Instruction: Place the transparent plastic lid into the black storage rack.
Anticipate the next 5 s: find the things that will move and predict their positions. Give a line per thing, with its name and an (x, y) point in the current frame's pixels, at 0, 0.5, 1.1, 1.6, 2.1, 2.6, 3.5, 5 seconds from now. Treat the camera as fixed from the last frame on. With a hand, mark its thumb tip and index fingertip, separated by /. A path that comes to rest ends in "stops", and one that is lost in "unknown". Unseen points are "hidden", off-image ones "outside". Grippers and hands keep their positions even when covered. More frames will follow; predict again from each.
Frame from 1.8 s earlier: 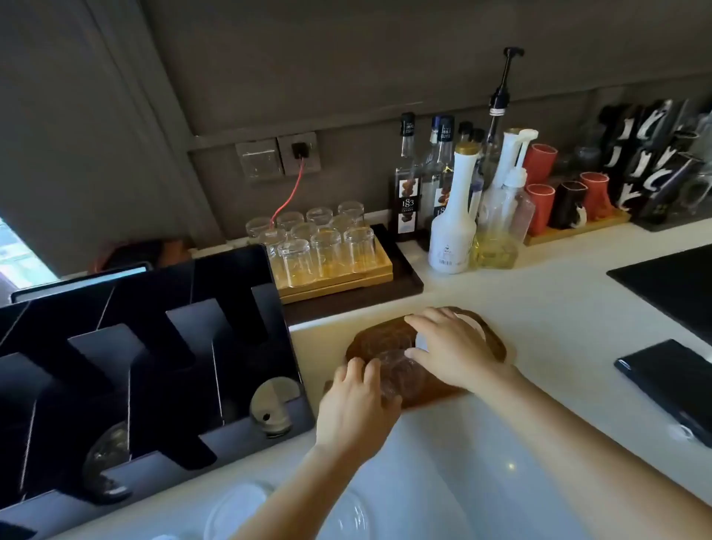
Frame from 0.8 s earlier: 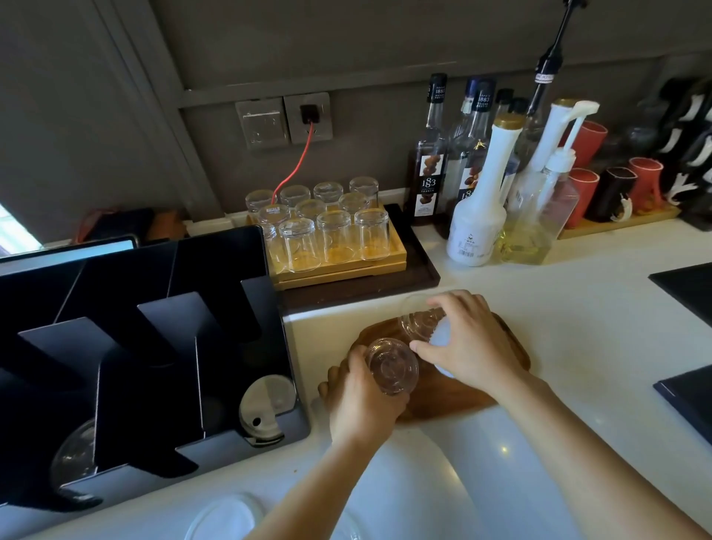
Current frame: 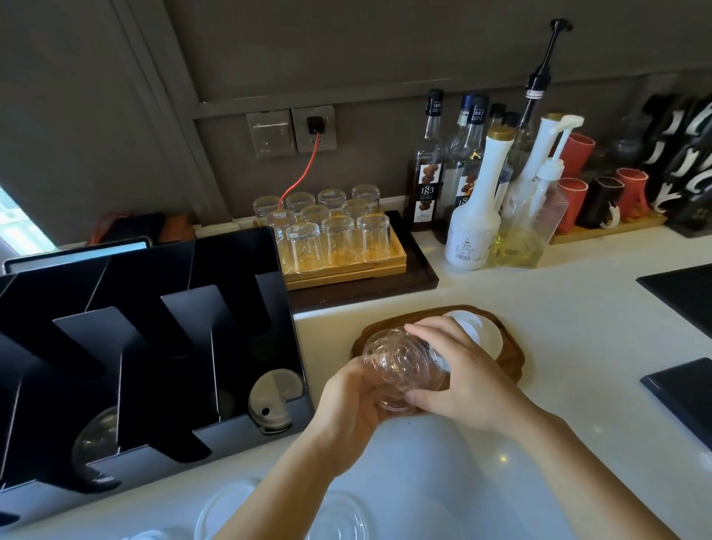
transparent plastic lid: (392, 370) (391, 378) (374, 382) (308, 410) (194, 452) (121, 500) (135, 535) outside
transparent plastic lid: (400, 359) (389, 378) (370, 389) hidden hidden hidden hidden hidden
transparent plastic lid: (337, 522) (337, 522) (337, 522) (337, 522) (344, 519) outside (229, 513) (157, 538)
left hand: (381, 376)/(404, 360) (353, 352)/(391, 364) (342, 378)/(363, 375) (287, 416)/(297, 409) (157, 469)/(175, 453) (71, 524)/(95, 505) outside/(110, 535) outside
right hand: (406, 393)/(405, 324) (382, 426)/(382, 348) (395, 370)/(390, 347) (340, 401)/(331, 400) outside/(309, 472) outside/(216, 517) outside/(153, 487) outside/(19, 533)

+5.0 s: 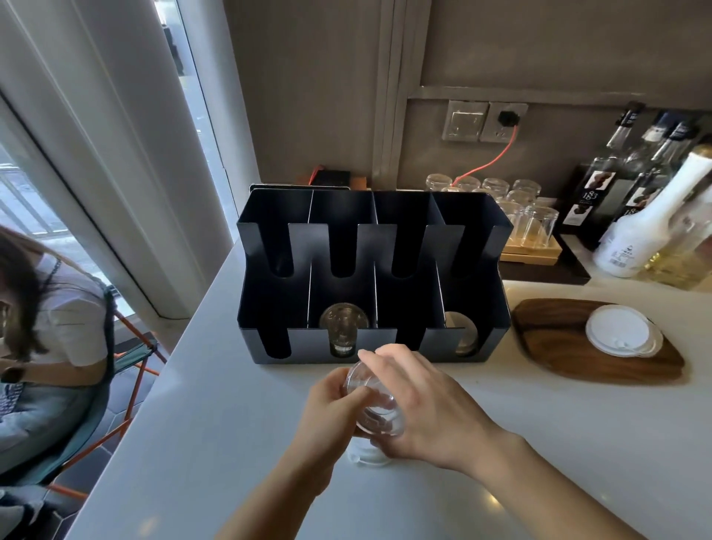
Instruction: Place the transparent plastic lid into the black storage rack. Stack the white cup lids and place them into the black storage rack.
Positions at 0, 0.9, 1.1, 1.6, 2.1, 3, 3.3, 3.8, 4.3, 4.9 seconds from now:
transparent plastic lid: (376, 399) (349, 299) (340, 297) (335, 307) (335, 310) (345, 318) stops
white cup lid: (368, 449) (368, 449) (368, 449) (368, 449) (368, 449) (368, 449) (368, 449) (368, 449) (375, 420) (328, 413)
white cup lid: (431, 410) (431, 410) (431, 410) (431, 410) (431, 410) (431, 410) (431, 410) (431, 410) (428, 410) (408, 396)
left hand: (381, 398)/(385, 388) (276, 398)/(253, 386) (279, 396)/(253, 382) (278, 393)/(253, 375) (277, 393)/(254, 374) (278, 392)/(254, 372) (278, 393)/(254, 373) (298, 408)/(296, 392) (405, 450)/(367, 364) (351, 442)/(323, 374)
right hand: (371, 432)/(360, 346) (341, 331)/(337, 267) (340, 325)/(330, 265) (338, 337)/(332, 291) (338, 340)/(341, 300) (336, 322)/(328, 296) (346, 313)/(336, 300) (416, 349)/(410, 332) (418, 442)/(427, 361) (397, 421)/(401, 361)

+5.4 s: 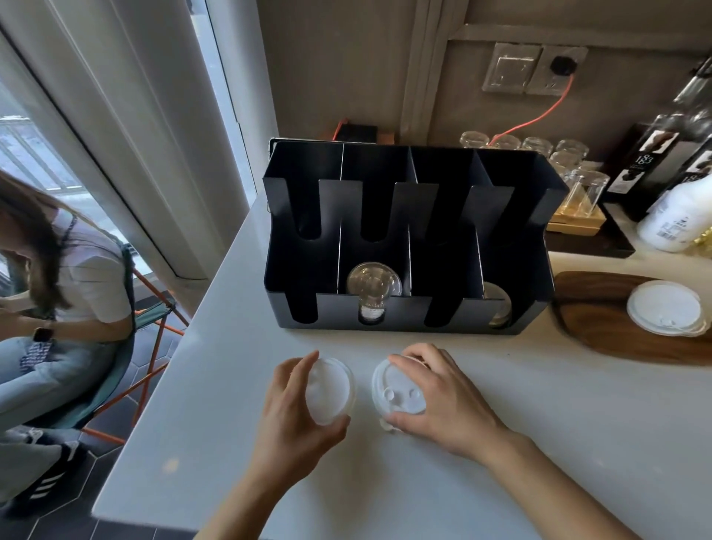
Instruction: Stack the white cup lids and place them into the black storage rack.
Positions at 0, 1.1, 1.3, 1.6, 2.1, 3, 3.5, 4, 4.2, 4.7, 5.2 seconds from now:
white cup lid: (327, 391) (324, 384) (325, 384) (344, 380) (390, 381) (426, 350) (424, 348) hidden hidden hidden hidden
white cup lid: (399, 387) (401, 400) (398, 392) (407, 361) (431, 359) (451, 350) (447, 342) (447, 347) (442, 337) (491, 393) (570, 376)
left hand: (347, 421)/(320, 352) (338, 415)/(318, 347) (341, 414)/(319, 346) (372, 411)/(339, 341) (402, 414)/(391, 342) (434, 342)/(444, 349) (407, 332)/(429, 336) (440, 331)/(444, 338) (437, 344)/(435, 329) (476, 354)/(497, 363) (596, 355)/(597, 338)
right hand: (387, 417)/(388, 356) (412, 441)/(369, 374) (405, 428)/(373, 366) (399, 403)/(387, 320) (418, 401)/(412, 309) (427, 379)/(455, 307) (440, 365)/(461, 301) (419, 376)/(456, 307) (429, 368)/(458, 302) (511, 378)/(495, 347) (588, 347)/(585, 324)

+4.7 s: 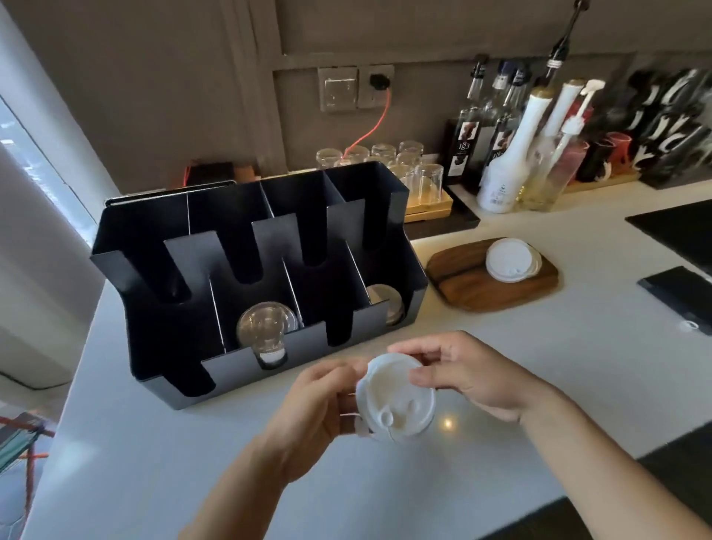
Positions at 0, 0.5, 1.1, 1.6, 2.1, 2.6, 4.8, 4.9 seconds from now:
white cup lid: (396, 395) (458, 348) (462, 317) (478, 312) (477, 318) (472, 325) hidden (473, 330)
left hand: (370, 367)/(392, 365) (464, 326)/(464, 308) (457, 304)/(462, 304) (474, 300)/(479, 301) (471, 307)/(476, 309) (468, 315)/(474, 314) unknown
right hand: (407, 374)/(387, 351) (460, 319)/(452, 300) (520, 262)/(515, 244) (506, 283)/(493, 232) (525, 236)/(536, 202) (496, 271)/(496, 225) (521, 279)/(508, 230) (520, 278)/(508, 231)

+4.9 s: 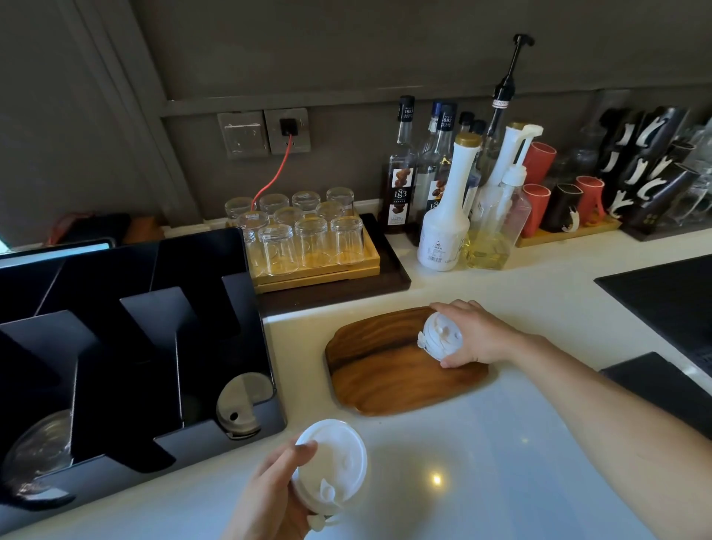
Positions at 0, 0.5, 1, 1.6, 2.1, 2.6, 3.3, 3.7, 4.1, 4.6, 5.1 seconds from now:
stack of white cup lids: (443, 335) (419, 339) (336, 424) (314, 462) (280, 434) (218, 401) (201, 363) (220, 355) (217, 365) (232, 371) (230, 373)
left hand: (324, 462)/(338, 456) (318, 439)/(336, 436) (304, 406)/(341, 419) (280, 409)/(322, 404) (270, 445)/(294, 396) (200, 407)/(218, 359) (122, 423)/(137, 372) (149, 428)/(165, 372) (233, 416)/(193, 306) (239, 410)/(239, 313) (241, 411)/(236, 316)
right hand: (439, 365)/(434, 301) (421, 373)/(405, 296) (351, 469)/(295, 367) (348, 480)/(248, 417) (288, 423)/(294, 356) (200, 402)/(217, 358) (183, 356)/(199, 326) (200, 350)/(218, 318) (198, 347)/(220, 321) (214, 361)/(228, 323) (225, 357)/(246, 319)

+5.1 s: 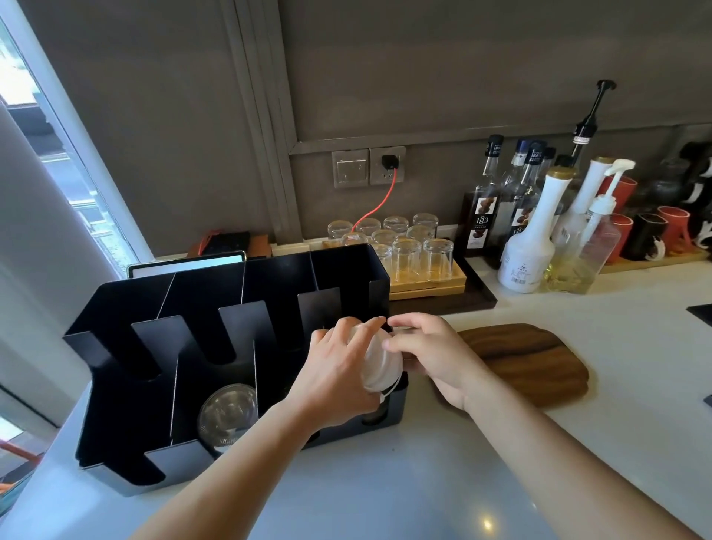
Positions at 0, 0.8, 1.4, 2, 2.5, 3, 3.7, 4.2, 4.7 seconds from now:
stack of white cup lids: (377, 361) (376, 366) (376, 369) (367, 373) stops
left hand: (383, 395)/(381, 314) (380, 403)/(376, 322) (384, 402)/(377, 329) (370, 408)/(360, 353) (352, 401)/(352, 381) (315, 413)/(326, 403) (353, 393)/(350, 388) (362, 394)/(353, 379) (357, 401)/(354, 392)
right hand: (383, 345)/(384, 318) (371, 342)/(378, 346) (384, 350)/(381, 326) (384, 371)/(379, 348) (372, 387)/(366, 357) (366, 410)/(354, 368) (384, 391)/(372, 363) (382, 396)/(376, 362) (374, 390)/(373, 381)

